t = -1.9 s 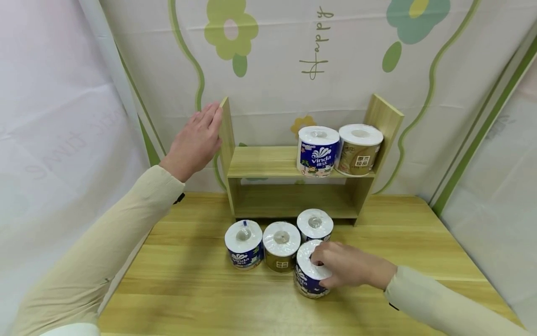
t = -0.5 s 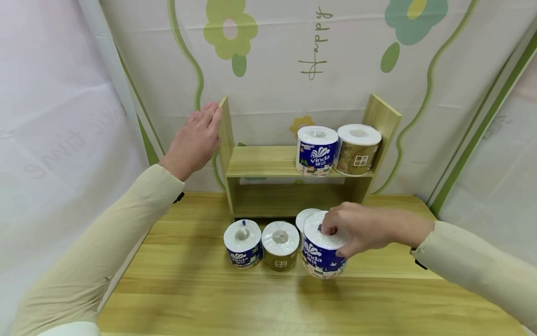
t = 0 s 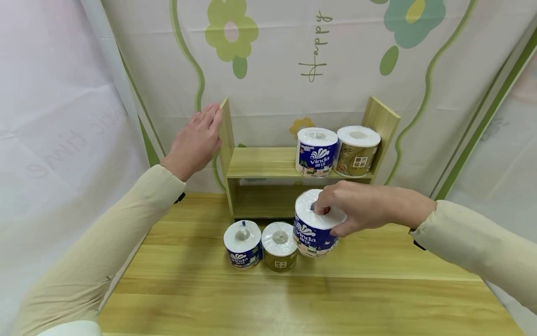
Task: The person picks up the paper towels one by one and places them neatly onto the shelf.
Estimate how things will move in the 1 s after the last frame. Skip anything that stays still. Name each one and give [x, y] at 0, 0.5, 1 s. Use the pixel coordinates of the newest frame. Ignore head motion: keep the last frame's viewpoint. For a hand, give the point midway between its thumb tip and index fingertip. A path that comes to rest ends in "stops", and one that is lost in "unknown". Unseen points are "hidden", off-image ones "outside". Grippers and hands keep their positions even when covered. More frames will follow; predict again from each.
blue Vinda paper roll: [317, 223] [303, 204] hidden
right hand: [330, 230] [317, 212] unknown

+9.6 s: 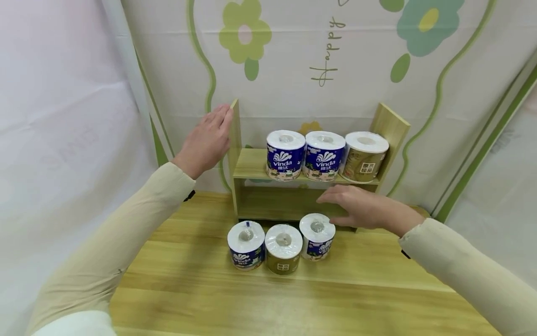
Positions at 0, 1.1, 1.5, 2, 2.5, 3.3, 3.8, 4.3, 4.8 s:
blue Vinda paper roll: [316, 236] [316, 236] [316, 236] [316, 235] [316, 235] [317, 236] [320, 240] [327, 243] [338, 239]
right hand: [325, 213] [321, 237] [321, 239] [321, 241] [322, 242] [327, 241] [330, 242] [338, 242] [349, 240]

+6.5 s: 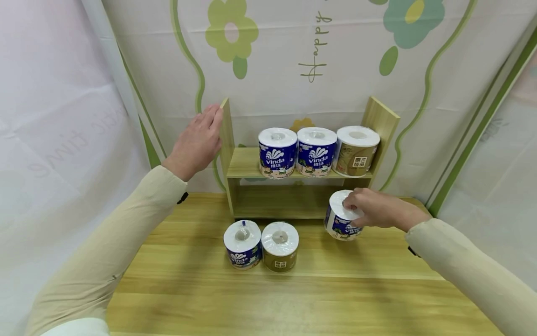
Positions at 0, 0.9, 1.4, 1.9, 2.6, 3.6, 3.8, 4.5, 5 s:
blue Vinda paper roll: [345, 216] [342, 208] [341, 206] [341, 203] [341, 201] stops
right hand: [356, 223] [352, 216] [348, 213] [347, 210] [347, 208] [345, 204] stops

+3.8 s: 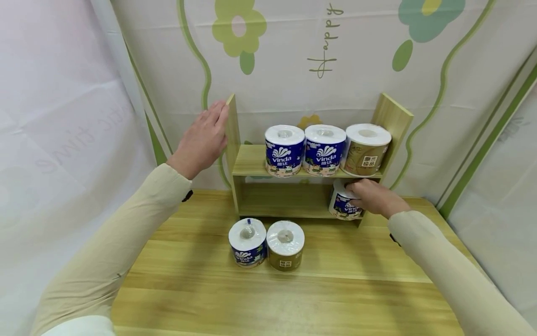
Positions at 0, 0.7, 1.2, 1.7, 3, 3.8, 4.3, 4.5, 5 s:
right hand: [352, 203] [352, 203] [351, 203] [350, 202] [339, 206] [312, 222] [297, 233] [293, 237] [288, 245]

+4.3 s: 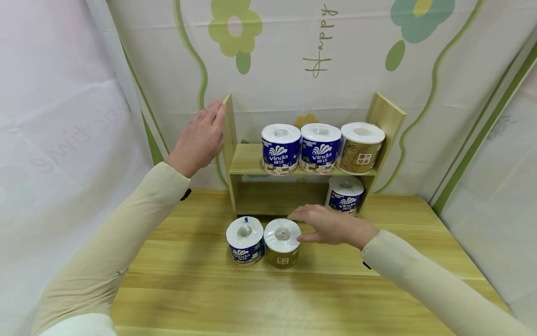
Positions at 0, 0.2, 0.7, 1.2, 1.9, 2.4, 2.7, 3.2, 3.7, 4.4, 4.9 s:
right hand: [294, 231] [290, 235] [285, 243] [282, 247] [281, 252] [285, 253] [286, 252] stops

